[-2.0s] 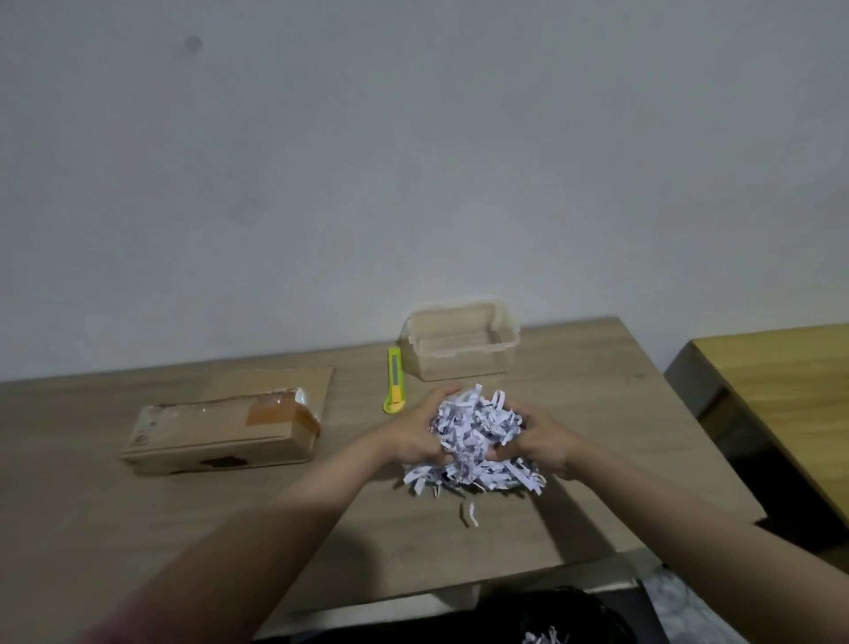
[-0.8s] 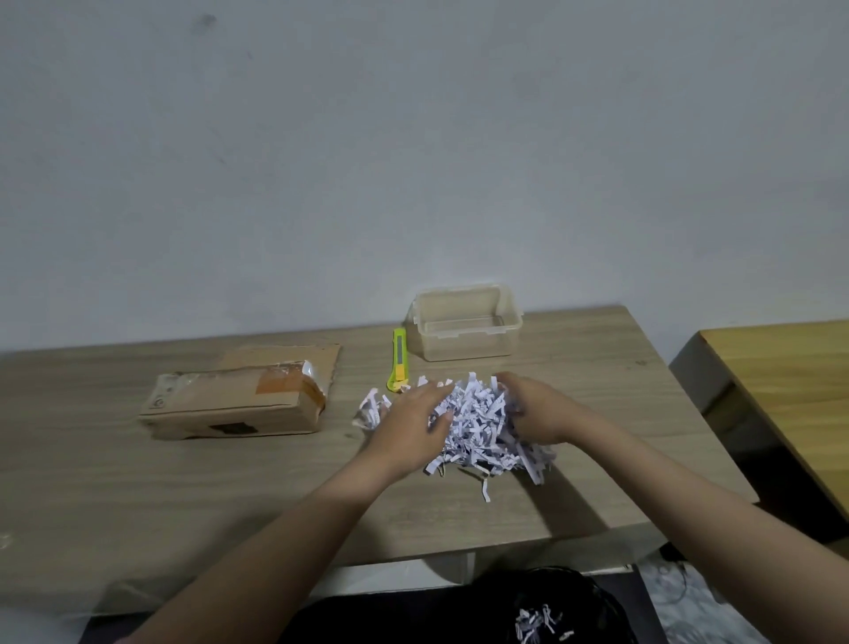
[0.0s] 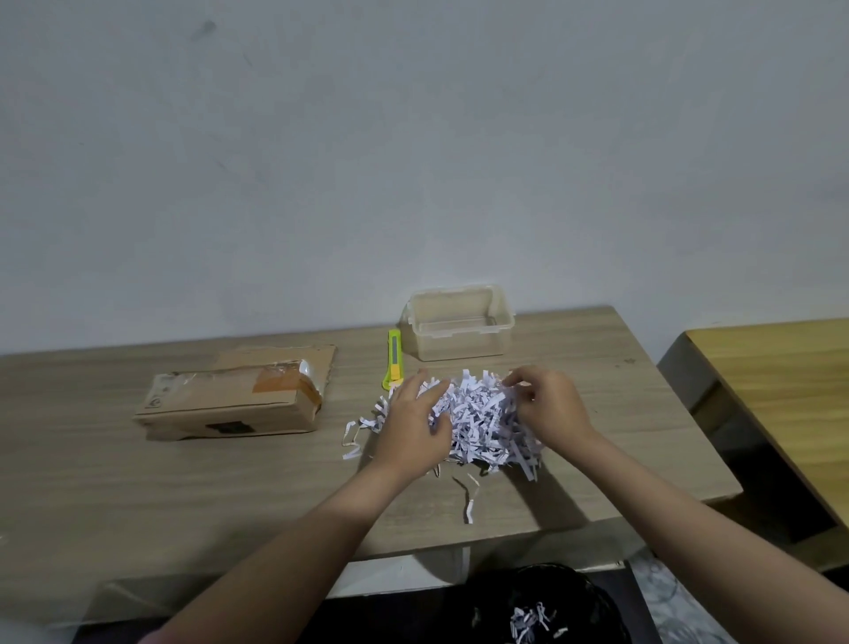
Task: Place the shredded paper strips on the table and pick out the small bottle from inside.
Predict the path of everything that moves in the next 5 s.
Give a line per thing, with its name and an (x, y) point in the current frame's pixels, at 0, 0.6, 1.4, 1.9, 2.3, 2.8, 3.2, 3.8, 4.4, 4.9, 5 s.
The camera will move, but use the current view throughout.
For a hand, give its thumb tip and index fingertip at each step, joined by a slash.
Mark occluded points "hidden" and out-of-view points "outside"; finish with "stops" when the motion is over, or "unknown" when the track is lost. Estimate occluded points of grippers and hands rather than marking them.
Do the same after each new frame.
bunch of white shredded paper: (475, 421) (477, 421) (460, 420) (454, 422) (451, 420) (447, 423) (436, 427) (441, 430) (453, 427) (466, 426) (466, 426)
small mint bottle with brown stick: hidden hidden hidden hidden hidden (419, 416) (419, 416) (414, 414) (492, 356) (564, 368) (574, 362)
left hand: (446, 409)/(447, 375) (451, 408)/(457, 379) (422, 411)/(433, 381) (425, 429)/(430, 409) (419, 431)/(430, 407) (407, 432)/(402, 424) (385, 436)/(377, 416) (392, 442)/(383, 410) (414, 454)/(408, 407) (435, 452)/(422, 405) (437, 450)/(423, 405)
right hand: (524, 395)/(503, 386) (503, 393)/(511, 393) (499, 414)/(493, 397) (496, 441)/(492, 421) (488, 436)/(485, 422) (487, 444)/(490, 439) (460, 407)/(460, 403) (425, 422)/(423, 401) (501, 376)/(501, 348) (572, 373)/(576, 348) (582, 367)/(592, 347)

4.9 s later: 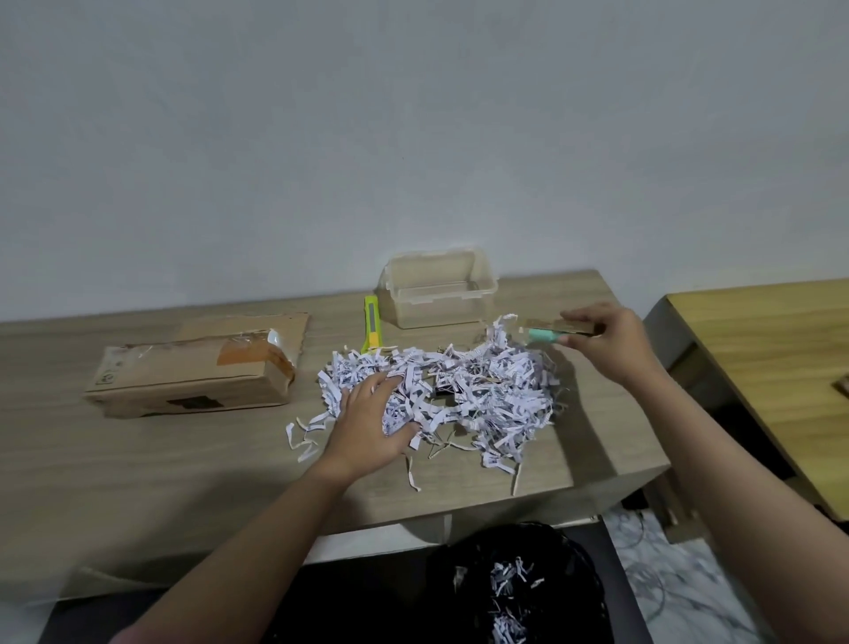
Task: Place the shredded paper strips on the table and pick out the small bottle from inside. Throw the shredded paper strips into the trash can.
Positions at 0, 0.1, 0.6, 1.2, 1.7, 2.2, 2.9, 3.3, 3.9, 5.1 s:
bunch of white shredded paper: (448, 396) (448, 396) (448, 396) (445, 396) (449, 399) (440, 402) (438, 405) (449, 400) (449, 400) (427, 399)
small mint bottle with brown stick: (549, 333) (560, 328) (562, 354) (568, 361) stops
small mint bottle with black stick: (450, 390) (450, 390) (450, 390) (450, 390) (450, 390) (443, 391) (463, 365) (466, 342) (595, 324) (592, 351)
left hand: (416, 422)/(402, 375) (418, 420)/(404, 374) (422, 425)/(412, 374) (419, 409)/(410, 373) (447, 394)/(449, 381) (427, 407)/(401, 365) (418, 412)/(398, 375) (418, 412)/(399, 374) (434, 409)/(412, 366) (397, 384)/(377, 350)
right hand: (557, 339)/(562, 313) (567, 332)/(578, 312) (564, 359)/(582, 350) (477, 401)/(472, 385) (483, 389)/(478, 375) (442, 395)/(436, 379) (460, 369)/(459, 346) (479, 338)/(478, 324) (586, 295)/(592, 286) (443, 395)/(471, 346)

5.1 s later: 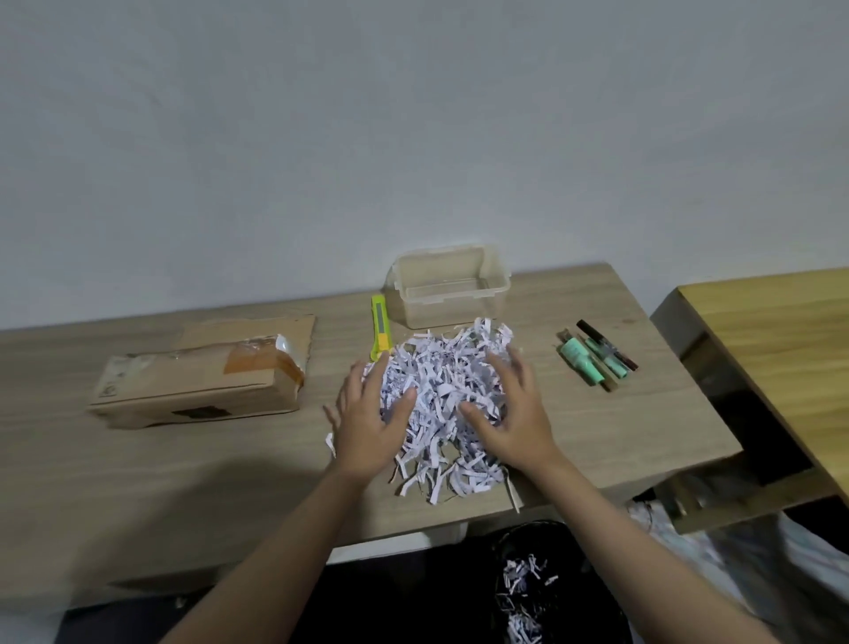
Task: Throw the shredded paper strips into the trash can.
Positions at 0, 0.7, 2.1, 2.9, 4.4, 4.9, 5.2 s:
bunch of white shredded paper: (440, 404) (445, 420) (593, 561) outside (535, 607) stops
left hand: (411, 390)/(387, 353) (420, 379)/(416, 354) (579, 512)/(599, 475) (557, 587)/(563, 575) (502, 622)/(511, 618) (516, 582)/(532, 588) (461, 500)/(470, 496)
right hand: (459, 401)/(486, 348) (441, 382)/(445, 352) (638, 536)/(645, 498) (583, 609)/(584, 597) outside (576, 618)/(574, 596) (528, 495)/(541, 476)

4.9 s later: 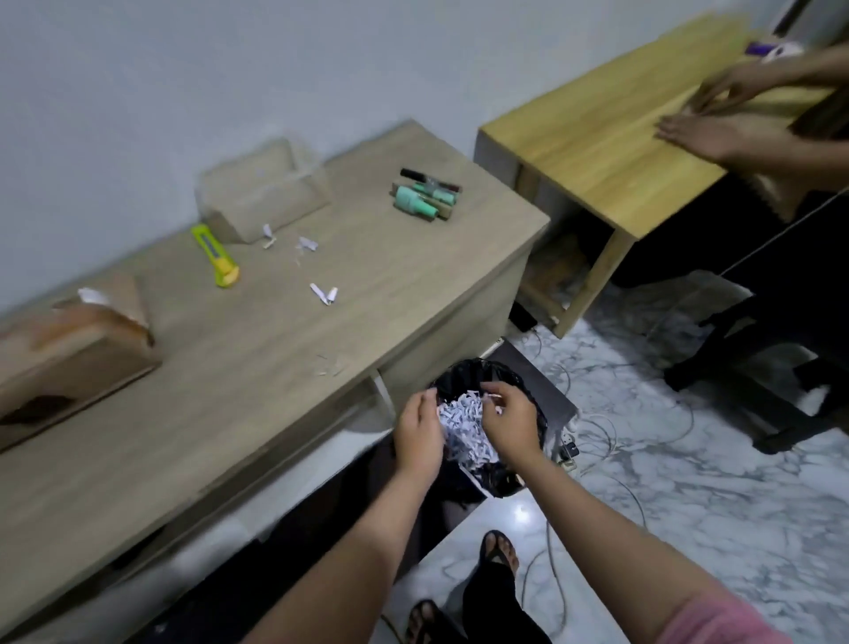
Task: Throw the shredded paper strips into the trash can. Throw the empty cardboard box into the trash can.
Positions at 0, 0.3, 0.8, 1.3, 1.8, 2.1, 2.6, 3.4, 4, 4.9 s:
few small white paper scraps: (310, 270) (310, 270) (300, 263) (310, 280) (326, 347) (332, 345) (469, 350) hidden hidden hidden
left hand: (430, 394)/(445, 392) (340, 331)/(349, 329) (261, 339)/(242, 325) (260, 338)/(244, 326) (248, 339)/(242, 329) (252, 338)/(246, 331) (250, 336)/(249, 334) (250, 335)/(248, 338) (259, 338)/(247, 338) outside
right hand: (487, 398)/(482, 387) (405, 316)/(410, 298) (284, 272)/(282, 248) (279, 277)/(277, 272) (297, 360)/(306, 342) (305, 344)/(335, 345) (468, 328)/(470, 360) (490, 371)/(495, 399) (438, 351)/(441, 337) (53, 330)/(63, 321)

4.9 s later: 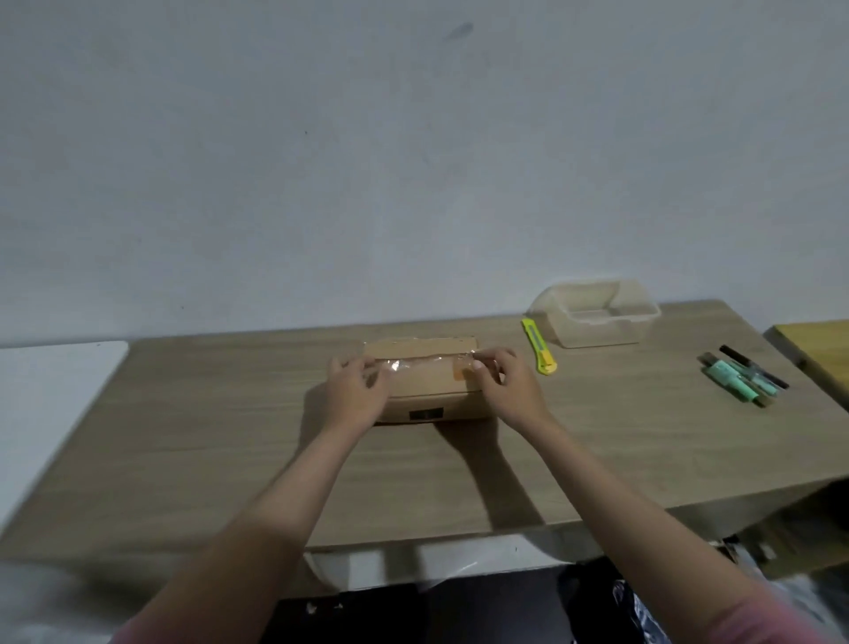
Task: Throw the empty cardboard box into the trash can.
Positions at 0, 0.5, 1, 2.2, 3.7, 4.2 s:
brown cardboard box: (424, 385) (428, 427) (435, 417) (483, 409) (744, 622) (734, 613)
left hand: (385, 362)/(377, 363) (366, 396)/(359, 402) (380, 385)/(344, 372) (414, 415)/(407, 399) outside/(642, 609) (685, 643)/(646, 596)
right hand: (476, 363)/(474, 358) (487, 436)/(504, 406) (483, 397)/(520, 368) (556, 403)/(573, 374) (776, 641)/(793, 591) (769, 624)/(808, 587)

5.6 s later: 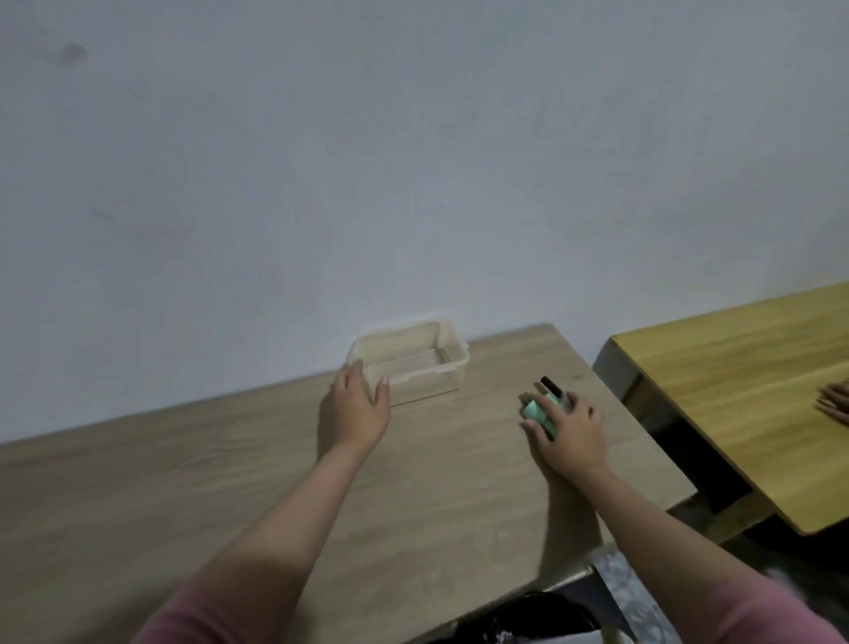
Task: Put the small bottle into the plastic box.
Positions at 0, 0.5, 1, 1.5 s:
small mint bottle with brown stick: (539, 417) (507, 415) (404, 349) (422, 363)
small mint bottle with black stick: (557, 396) (515, 390) (396, 337) (414, 350)
right hand: (531, 419)/(537, 391) (496, 422)/(496, 393) (395, 359)/(384, 342) (416, 339)/(408, 335)

